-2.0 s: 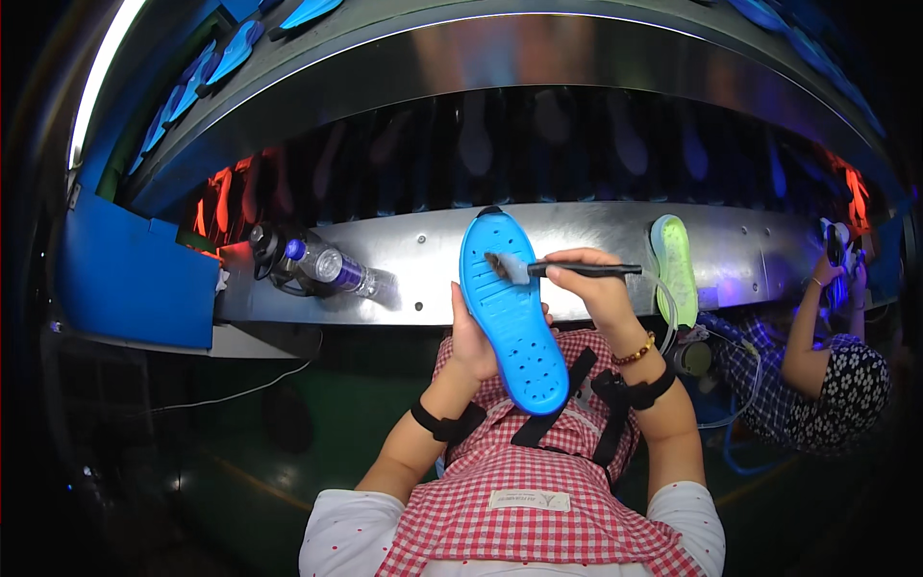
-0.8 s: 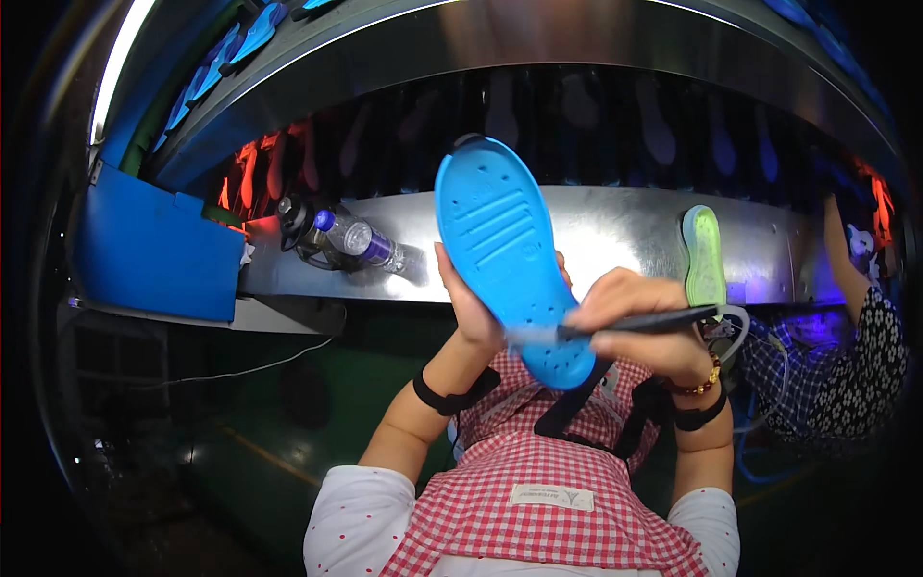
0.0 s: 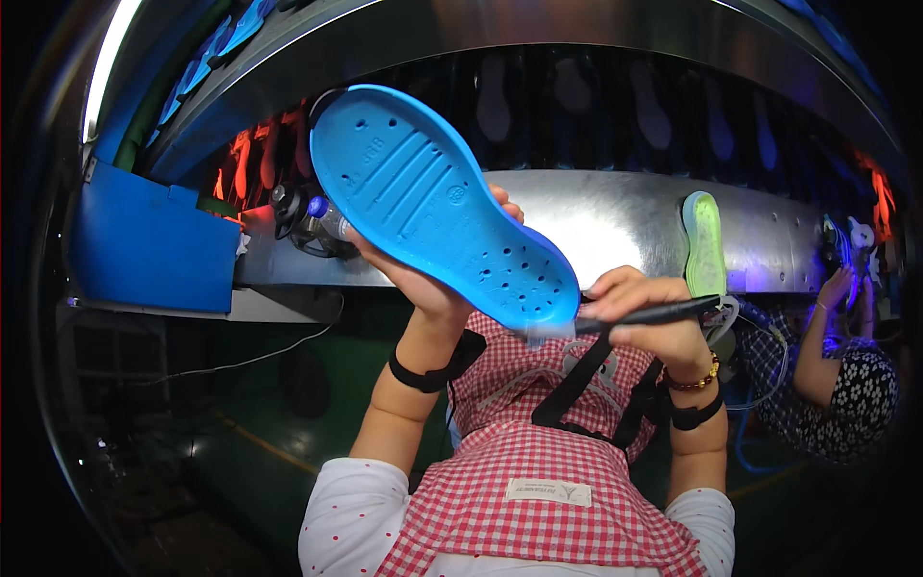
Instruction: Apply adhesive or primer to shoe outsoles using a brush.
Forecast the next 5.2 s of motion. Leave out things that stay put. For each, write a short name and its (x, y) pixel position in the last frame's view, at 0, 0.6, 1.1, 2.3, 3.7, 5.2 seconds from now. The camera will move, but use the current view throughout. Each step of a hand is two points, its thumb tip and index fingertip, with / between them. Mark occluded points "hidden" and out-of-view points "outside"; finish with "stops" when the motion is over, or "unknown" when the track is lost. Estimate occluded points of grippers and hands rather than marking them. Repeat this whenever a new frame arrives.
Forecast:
black-handled glue brush: (623, 317) (606, 338) (640, 321) (623, 297) (609, 327) (633, 356)
blue shoe outsole: (440, 213) (589, 199) (576, 290) (519, 269) (526, 190) (584, 299)
left hand: (345, 235)/(461, 165) (494, 226)/(558, 219) (529, 254)/(563, 273) (427, 229)/(513, 201) (451, 239)/(523, 207) (545, 281)/(559, 289)
right hand: (602, 341)/(592, 317) (603, 348)/(592, 324) (637, 352)/(621, 336) (598, 328)/(591, 300) (590, 352)/(585, 326) (635, 361)/(613, 356)

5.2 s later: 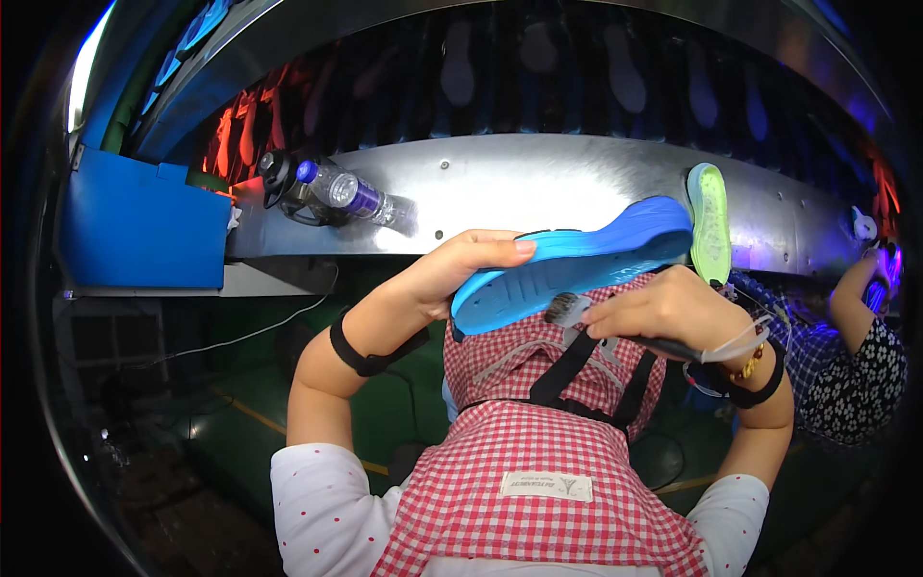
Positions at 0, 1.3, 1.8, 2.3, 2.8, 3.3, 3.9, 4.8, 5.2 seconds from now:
black-handled glue brush: (627, 330) (658, 252) (705, 239) (687, 241) (701, 227) (612, 180) (599, 291) (616, 321) (624, 268)
blue shoe outsole: (574, 265) (543, 117) outside outside outside outside hidden hidden hidden
blue shoe outsole: hidden outside outside outside (456, 25) (543, 236) (503, 219) (438, 196) (427, 180)
left hand: (529, 245)/(548, 255) (449, 151)/(503, 134) outside outside (379, 107)/(437, 87) (475, 202)/(567, 202) (430, 191)/(521, 181) (351, 219)/(455, 140) (326, 216)/(431, 123)
right hand: (629, 336)/(604, 330) (666, 254)/(658, 227) (688, 228)/(680, 210) (675, 247)/(679, 224) (700, 229)/(699, 208) (597, 187)/(596, 168) (582, 311)/(570, 289) (600, 345)/(590, 324) (611, 285)/(609, 259)

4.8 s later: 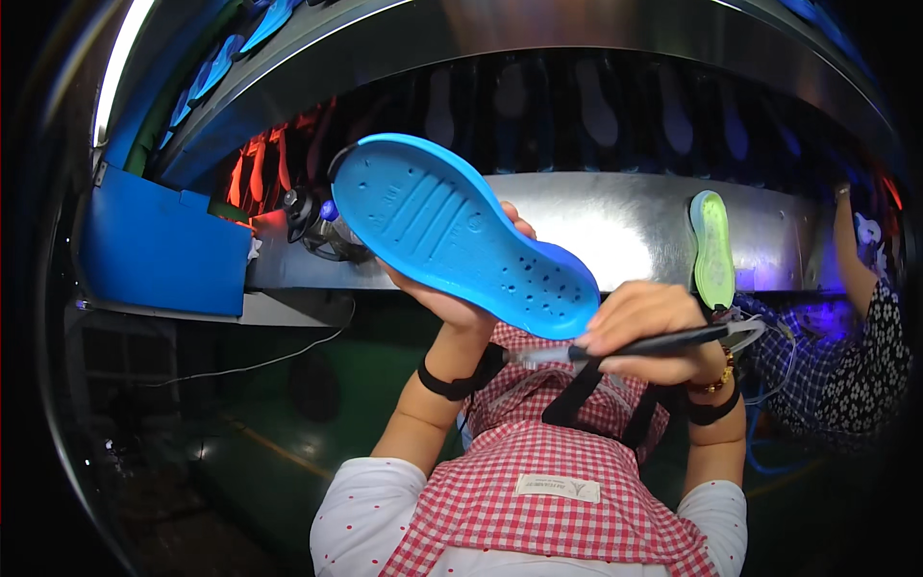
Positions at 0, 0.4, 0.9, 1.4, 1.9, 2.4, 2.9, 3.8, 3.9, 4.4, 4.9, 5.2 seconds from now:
black-handled glue brush: (620, 346) (627, 299) (602, 314) (635, 350) (652, 340) (649, 341) (585, 355) (622, 314) (624, 347) (604, 324) (616, 323) (620, 367)
blue shoe outsole: (461, 238) (451, 223) (514, 181) (590, 247) (568, 278) (485, 245) (495, 260) (469, 234) (466, 237) (512, 197) (538, 173) (559, 184)
left hand: (380, 257)/(476, 188) (358, 253)/(454, 172) (456, 247)/(529, 217) (518, 258)/(569, 262) (502, 259)/(549, 267) (390, 234)/(468, 207) (405, 235)/(482, 203) (364, 225)/(466, 167) (358, 224)/(459, 161) (444, 244)/(524, 203) (461, 219)/(516, 192) (475, 203)/(543, 193)
right hand: (607, 368)/(597, 350) (616, 315)/(613, 292) (600, 324)/(590, 300) (628, 375)/(615, 361) (646, 360)/(634, 348) (640, 358)/(641, 336) (578, 349)/(570, 337) (610, 334)/(602, 311) (612, 369)/(602, 349) (603, 337)/(591, 315) (608, 338)/(597, 316) (609, 390)/(603, 374)

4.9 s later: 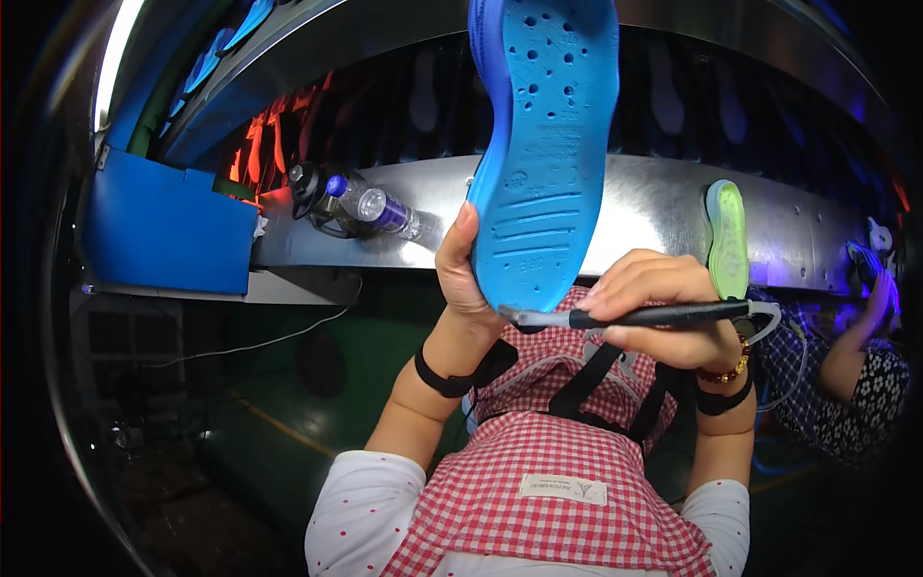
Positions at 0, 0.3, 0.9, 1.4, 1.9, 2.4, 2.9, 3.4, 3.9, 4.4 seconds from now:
black-handled glue brush: (623, 316) (625, 363) (651, 347) (674, 309) (687, 199) (642, 257) (596, 271) (697, 270) (699, 268) (696, 286)
blue shoe outsole: (545, 151) (567, 163) (595, 273) (577, 259) (579, 243) (514, 189) (492, 176) outside outside outside
left hand: (461, 199)/(522, 170) (477, 182)/(550, 173) (554, 253)/(575, 266) (539, 247)/(557, 256) (532, 233)/(570, 229) (485, 199)/(512, 185) (489, 201)/(492, 182) (341, 17)/outside outside outside
right hand: (614, 331)/(602, 307) (611, 387)/(606, 371) (646, 358)/(623, 345) (671, 322)/(657, 308) (680, 201)/(676, 184) (643, 284)/(635, 253) (584, 288)/(543, 269) (700, 260)/(678, 222) (698, 267)/(684, 229) (699, 271)/(691, 229)

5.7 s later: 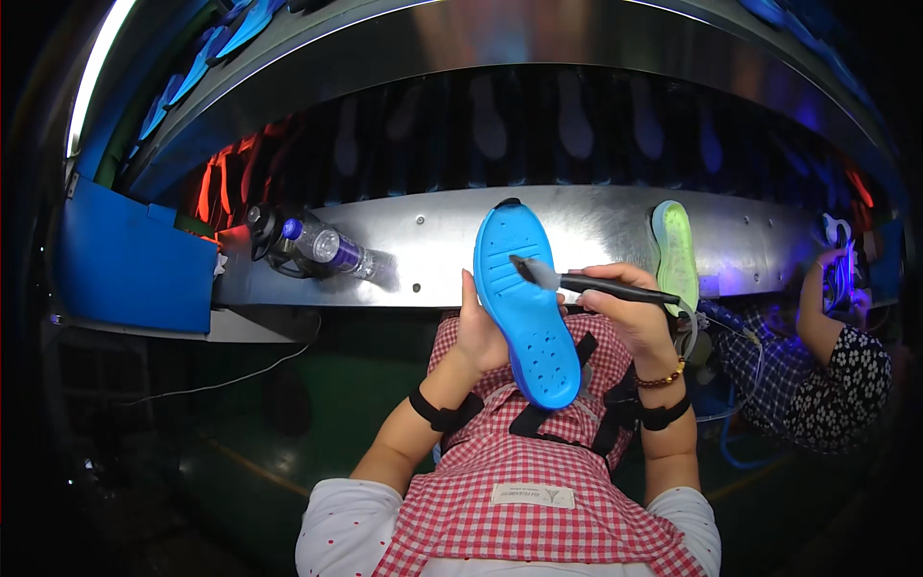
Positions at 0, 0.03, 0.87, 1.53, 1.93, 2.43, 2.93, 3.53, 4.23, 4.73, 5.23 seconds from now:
black-handled glue brush: (594, 284) (592, 284) (552, 342) (567, 317) (580, 350) (601, 345) (586, 317) (588, 323) (598, 359) (625, 365) (612, 351)
blue shoe outsole: (525, 304) (525, 305) (496, 290) (504, 285) (451, 256) (463, 255) (439, 240) (465, 231) (568, 296) (542, 304) (517, 292)
left hand: (459, 270)/(542, 266) (460, 270)/(543, 266) (443, 266)/(512, 258) (424, 257)/(521, 242) (366, 262)/(466, 209) (388, 260)/(477, 205) (356, 251)/(459, 195) (385, 244)/(480, 201) (512, 301)/(550, 292) (471, 289)/(516, 290) (404, 276)/(459, 266)
right hand: (589, 296)/(583, 270) (588, 294)/(581, 269) (544, 339)/(538, 319) (558, 334)/(546, 309) (569, 355)/(557, 334) (589, 355)/(580, 335) (577, 339)/(570, 314) (588, 333)/(577, 314) (598, 378)/(585, 365) (619, 372)/(606, 361) (609, 365)/(603, 348)

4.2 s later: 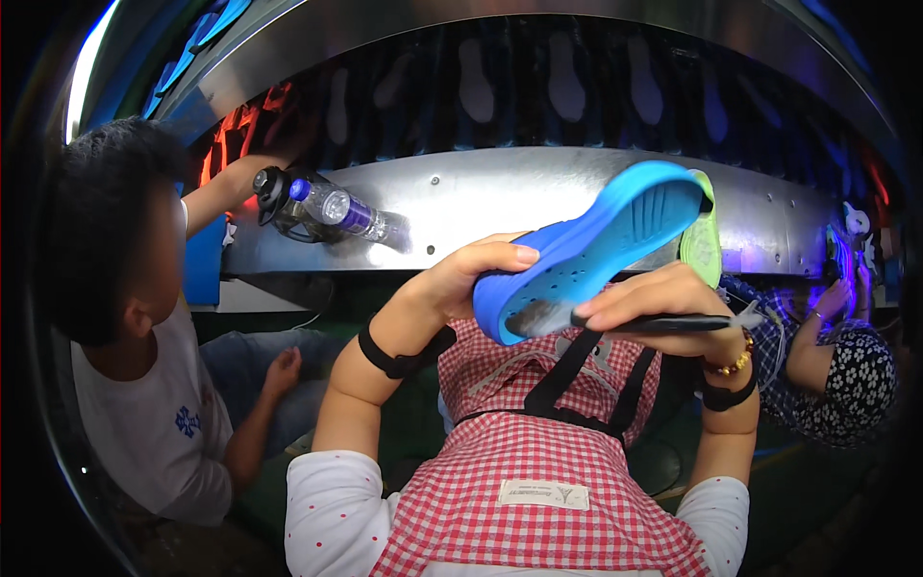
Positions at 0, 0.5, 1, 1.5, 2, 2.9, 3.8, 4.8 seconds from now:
black-handled glue brush: (620, 320) (648, 329) (635, 313) (606, 267) (582, 321) (596, 272) (604, 340) (651, 317)
blue shoe outsole: (588, 251) (559, 258) (533, 245) (522, 254) (498, 243) (479, 172) (534, 152) (569, 278)
left hand: (528, 254)/(569, 251) (485, 241)/(533, 247) (414, 228)/(473, 221) (448, 213)/(536, 200) (420, 214)/(509, 180) (409, 205)/(495, 167) (438, 191)/(508, 167) (539, 257)/(553, 271)
right hand: (619, 342)/(605, 326) (641, 337)/(628, 322) (630, 329)/(625, 308) (582, 285)/(578, 260) (567, 330)/(557, 305) (611, 283)/(594, 262) (599, 357)/(583, 330) (653, 331)/(634, 314)

